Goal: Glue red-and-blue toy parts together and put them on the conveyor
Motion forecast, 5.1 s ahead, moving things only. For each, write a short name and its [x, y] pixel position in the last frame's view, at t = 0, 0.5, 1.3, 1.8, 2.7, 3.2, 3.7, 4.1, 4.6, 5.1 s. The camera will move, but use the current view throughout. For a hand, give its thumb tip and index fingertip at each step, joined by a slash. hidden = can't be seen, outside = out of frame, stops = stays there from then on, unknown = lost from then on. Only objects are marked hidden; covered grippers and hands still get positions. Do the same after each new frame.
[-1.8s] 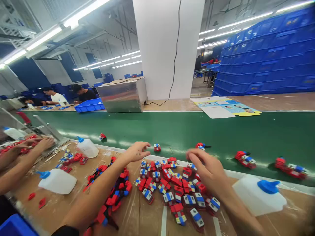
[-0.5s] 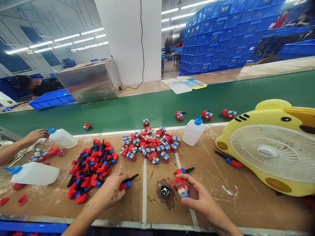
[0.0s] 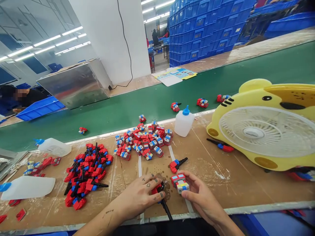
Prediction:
red toy robot body: [180, 183] [172, 182] [138, 141] [141, 130] [146, 112] stops
red-and-blue toy arm with black tip: [159, 193] [154, 179] [121, 131] [136, 105] [170, 103] stops
red toy robot body: [142, 119] [142, 119] [142, 119] [154, 117] hidden hidden hidden [178, 188] [185, 190] [172, 186]
red-and-blue toy arm with black tip: hidden hidden hidden hidden hidden [106, 142] [132, 182] [130, 180] [160, 194] [154, 183]
left hand: [157, 195]/[166, 193] [155, 190]/[155, 176] [147, 143]/[138, 132] [145, 112]/[143, 111] [102, 139]/[101, 136] [103, 145]/[104, 141] [123, 201]/[132, 189] [122, 190]/[127, 186] [159, 195]/[162, 196] [156, 190]/[159, 179]
right hand: [181, 191]/[178, 172] [171, 195]/[171, 174] [146, 146]/[140, 135] [148, 113]/[149, 111] unknown

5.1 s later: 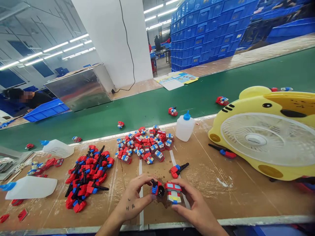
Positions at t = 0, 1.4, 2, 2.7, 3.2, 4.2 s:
red toy robot body: [173, 193] [163, 119] [174, 114] stops
red-and-blue toy arm with black tip: [155, 189] [164, 116] [175, 112] stops
red toy robot body: [121, 125] [121, 125] [131, 124] [173, 165] [181, 175] [169, 191]
red-and-blue toy arm with black tip: hidden hidden hidden [130, 187] [146, 196] [155, 187]
left hand: [156, 195]/[159, 185] [158, 118]/[157, 112] [93, 147]/[92, 144] [120, 192]/[124, 186] [134, 201]/[145, 197] [155, 193]/[156, 179]

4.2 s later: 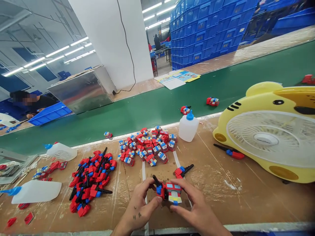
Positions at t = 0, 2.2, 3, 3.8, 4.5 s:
red toy robot body: [173, 193] [199, 106] stops
red-and-blue toy arm with black tip: [159, 189] [194, 103] stops
red toy robot body: [108, 135] [102, 132] [187, 197] [191, 201] [146, 168]
red-and-blue toy arm with black tip: hidden hidden [124, 206] [164, 201] [138, 158]
left hand: [159, 197]/[160, 182] [95, 143]/[93, 141] [125, 201]/[138, 191] [157, 198]/[162, 187] [163, 164]/[145, 146]
right hand: [173, 206]/[170, 182] [114, 133]/[116, 130] [200, 195]/[186, 173] [183, 205]/[184, 182] [159, 168]/[155, 159]

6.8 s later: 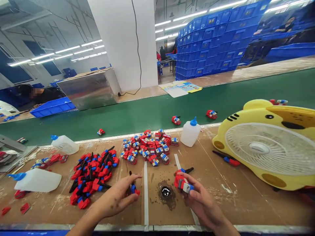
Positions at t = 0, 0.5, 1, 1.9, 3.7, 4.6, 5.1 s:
red toy robot body: [183, 184] [186, 189] [187, 184] [169, 173] [188, 116] stops
red-and-blue toy arm with black tip: [133, 188] [134, 188] [171, 197] [159, 166] [188, 114] stops
red toy robot body: hidden hidden hidden hidden [178, 181] [190, 191] [187, 190]
red-and-blue toy arm with black tip: hidden hidden hidden hidden [94, 146] [169, 200] [169, 182]
left hand: [135, 196]/[141, 178] [126, 195]/[133, 190] [167, 203]/[173, 203] [168, 181]/[162, 165] [102, 139]/[103, 140] [164, 200]/[173, 202] [164, 195]/[171, 181]
right hand: [191, 191]/[180, 175] [185, 202]/[181, 180] [188, 191]/[187, 177] [168, 185]/[169, 172] [186, 191]/[178, 169] [186, 199]/[187, 184] [186, 203]/[185, 183]

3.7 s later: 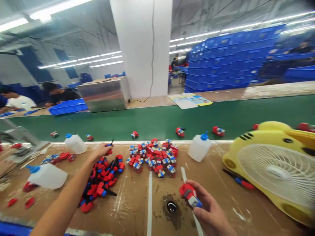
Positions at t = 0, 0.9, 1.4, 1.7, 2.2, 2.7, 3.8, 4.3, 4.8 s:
red toy robot body: [190, 195] [200, 209] [197, 207] [186, 197] [175, 176] [148, 123] [163, 131] [202, 128] [202, 128]
red-and-blue toy arm with black tip: [109, 147] [178, 214] [179, 195] [173, 187] [165, 168] [145, 120] [163, 128] [202, 126] [202, 126]
red toy robot body: [134, 134] [134, 134] [134, 134] [134, 134] [134, 134] [157, 131] hidden hidden [212, 209]
left hand: [114, 142]/[114, 142] [171, 214]/[180, 218] [172, 208]/[179, 194] [173, 204]/[174, 187] [175, 185]/[169, 169] [150, 131]/[146, 127] [164, 133]/[161, 130] [125, 146]/[124, 145] [123, 147]/[122, 147]
right hand: [198, 208]/[188, 183] [195, 218]/[196, 201] [195, 222]/[194, 200] [185, 209]/[186, 193] [174, 187]/[176, 174] [155, 132]/[156, 129] unknown

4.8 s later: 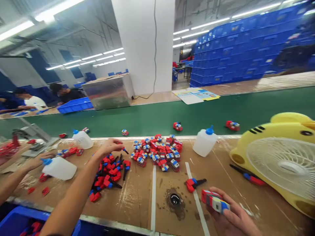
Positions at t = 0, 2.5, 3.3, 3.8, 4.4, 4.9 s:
red toy robot body: [215, 201] [167, 135] [181, 127] stops
red-and-blue toy arm with black tip: [123, 148] [166, 128] [183, 124] stops
red toy robot body: hidden [177, 162] [190, 164] [191, 175] [193, 191] [197, 194]
red-and-blue toy arm with black tip: hidden hidden hidden hidden [128, 165] [139, 190]
left hand: [126, 143]/[125, 142] [172, 139]/[167, 129] [165, 130]/[164, 125] [120, 158]/[119, 156] [130, 169]/[129, 167] [131, 196]/[137, 191]
right hand: [224, 207]/[211, 190] [176, 164]/[176, 157] [196, 163]/[188, 160] unknown

